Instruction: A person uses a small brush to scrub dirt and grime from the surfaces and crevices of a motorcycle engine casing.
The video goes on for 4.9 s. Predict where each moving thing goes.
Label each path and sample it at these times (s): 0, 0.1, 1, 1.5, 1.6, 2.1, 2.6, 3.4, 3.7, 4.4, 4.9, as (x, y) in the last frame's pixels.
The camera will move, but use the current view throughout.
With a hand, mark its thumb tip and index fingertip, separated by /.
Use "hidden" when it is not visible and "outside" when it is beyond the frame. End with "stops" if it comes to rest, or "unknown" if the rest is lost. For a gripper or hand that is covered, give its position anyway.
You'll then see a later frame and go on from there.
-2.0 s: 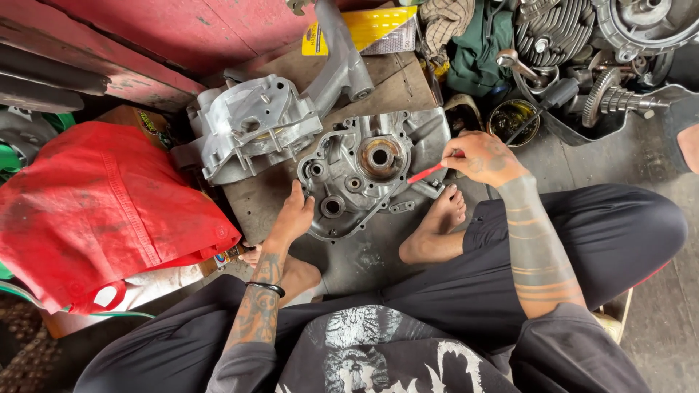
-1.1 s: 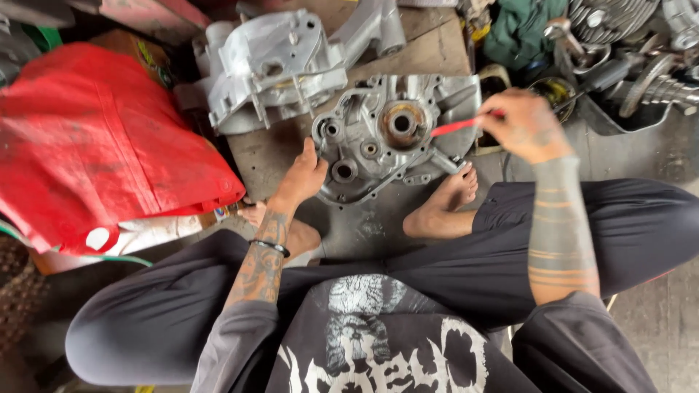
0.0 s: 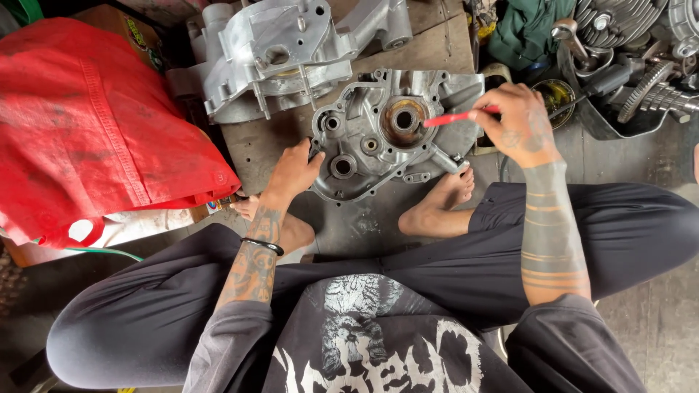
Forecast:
small red brush: (454, 117) (476, 94) (473, 70) (442, 96) (464, 74) (408, 81) (424, 53) (380, 83) (369, 97) (354, 118) (348, 120)
left hand: (321, 155)/(303, 142) (321, 155)/(303, 142) (319, 154)/(302, 142) (319, 154)/(302, 142) (319, 153)/(302, 142) (319, 155)/(302, 143) (323, 164)/(307, 149) (328, 178)/(317, 155) stops
right hand: (476, 114)/(478, 108) (487, 101)/(492, 95) (485, 81)/(493, 79) (464, 93)/(473, 90) (478, 84)/(488, 81) (432, 86)/(430, 84) (440, 66)/(441, 63) (401, 89)/(402, 87) (393, 97)/(392, 96) (382, 111)/(379, 112) (367, 123)/(365, 124)

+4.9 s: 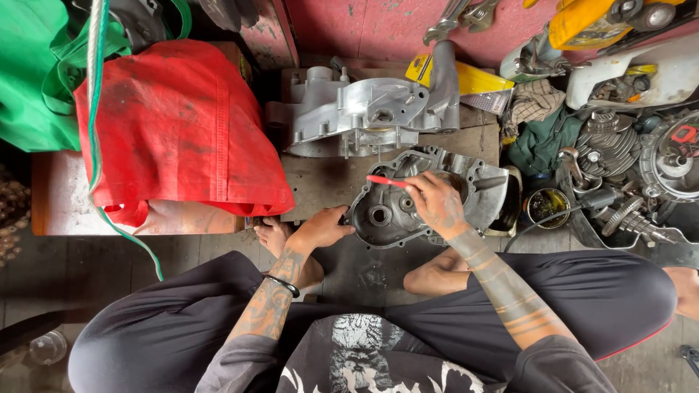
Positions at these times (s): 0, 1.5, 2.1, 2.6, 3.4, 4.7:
small red brush: (388, 181) (368, 212) (369, 211) (390, 186) (375, 203) (373, 203)
right hand: (405, 188)/(401, 188) (393, 207)/(390, 206) (394, 205)/(393, 206) (407, 191)/(405, 193) (396, 204)/(394, 205) (392, 201)/(392, 201)

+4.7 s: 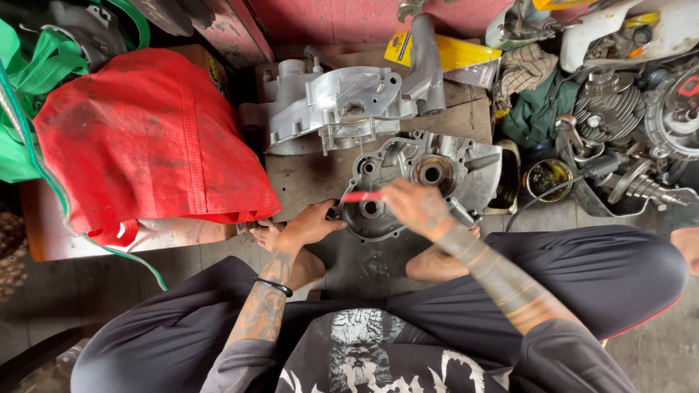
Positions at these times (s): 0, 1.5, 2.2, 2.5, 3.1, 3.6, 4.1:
small red brush: (365, 196) (339, 194) (364, 180) (363, 178) (366, 169) (356, 174) (429, 133)
left hand: (347, 223)/(335, 202) (332, 218)/(326, 208) (340, 217)/(331, 198) stops
right hand: (384, 193)/(384, 193) (432, 206)/(445, 203) (382, 183)/(381, 184) (383, 182)/(384, 182) (388, 176)/(382, 175) (387, 172)/(371, 164) (453, 144)/(447, 137)

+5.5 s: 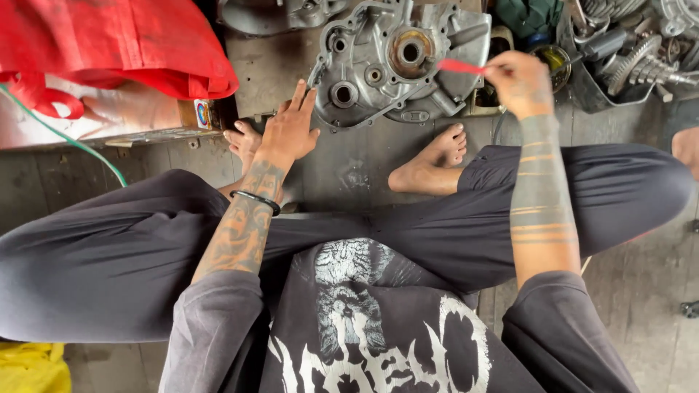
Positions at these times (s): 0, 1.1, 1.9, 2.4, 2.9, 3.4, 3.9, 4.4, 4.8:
small red brush: (465, 68) (453, 20) outside outside outside outside (397, 11) (370, 20) (346, 44)
left hand: (312, 133)/(309, 89) (311, 108)/(297, 69) (318, 110)/(304, 88) (321, 108)/(304, 91) (320, 109)/(303, 92) (322, 113)/(304, 90) (321, 112)/(306, 88) (320, 111)/(306, 93) (317, 113)/(306, 99)
right hand: (488, 73)/(489, 68) (480, 28)/(484, 22) (429, 7)/(433, 7) (438, 3)/(442, 0) (442, 2)/(445, 0) (442, 9)/(444, 12) (412, 25)/(416, 29) (385, 37)/(387, 37) (368, 46)/(366, 45)

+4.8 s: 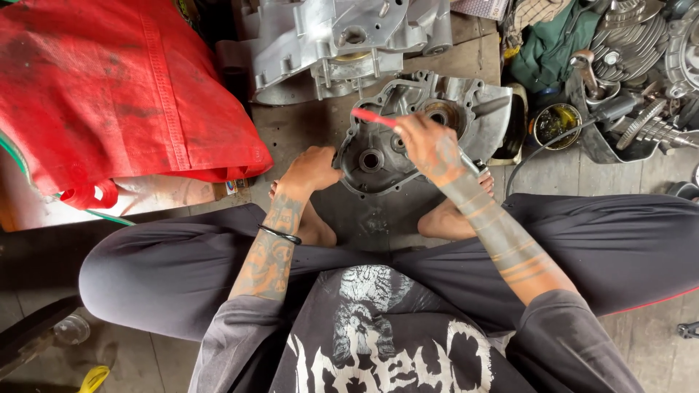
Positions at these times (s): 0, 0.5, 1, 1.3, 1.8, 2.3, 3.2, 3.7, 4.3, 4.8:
small red brush: (377, 119) (354, 162) (365, 173) (362, 187) (396, 187) (468, 148) (479, 117) (492, 116) (498, 111) (490, 117)
left hand: (340, 173)/(329, 154) (314, 159)/(312, 148) (316, 153)/(315, 144) (319, 153)/(318, 144) (326, 152)/(318, 142) (331, 151)/(322, 137) (330, 151)/(325, 140) (331, 149)/(325, 133) (330, 152)/(327, 144) (329, 152)/(327, 144)
right hand: (399, 124)/(396, 121) (379, 154)/(377, 152) (383, 168)/(386, 168) (380, 175)/(376, 176) (413, 176)/(411, 179) (490, 145)/(487, 143) (499, 122)/(500, 114) (509, 122)/(510, 117) (517, 117)/(518, 111) (511, 122)/(512, 116)

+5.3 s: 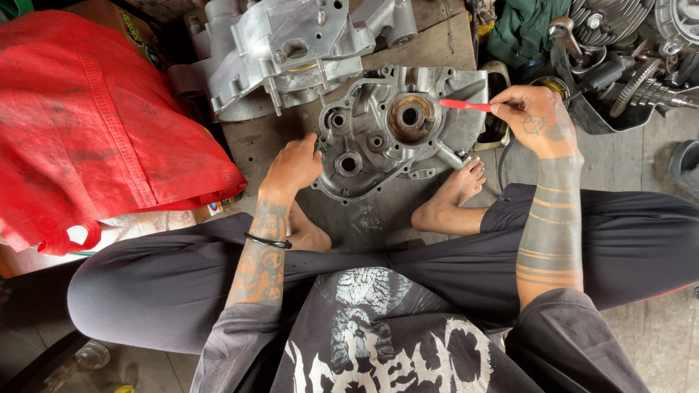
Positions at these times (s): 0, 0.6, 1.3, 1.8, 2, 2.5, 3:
small red brush: (474, 106) (479, 95) (477, 96) (479, 99) (488, 94) (468, 101) (502, 66)
right hand: (498, 111)/(496, 104) (502, 101)/(502, 97) (501, 102)/(501, 98) (504, 106)/(504, 101) (511, 100)/(512, 97) (490, 98)/(495, 90) (508, 78)/(516, 78)

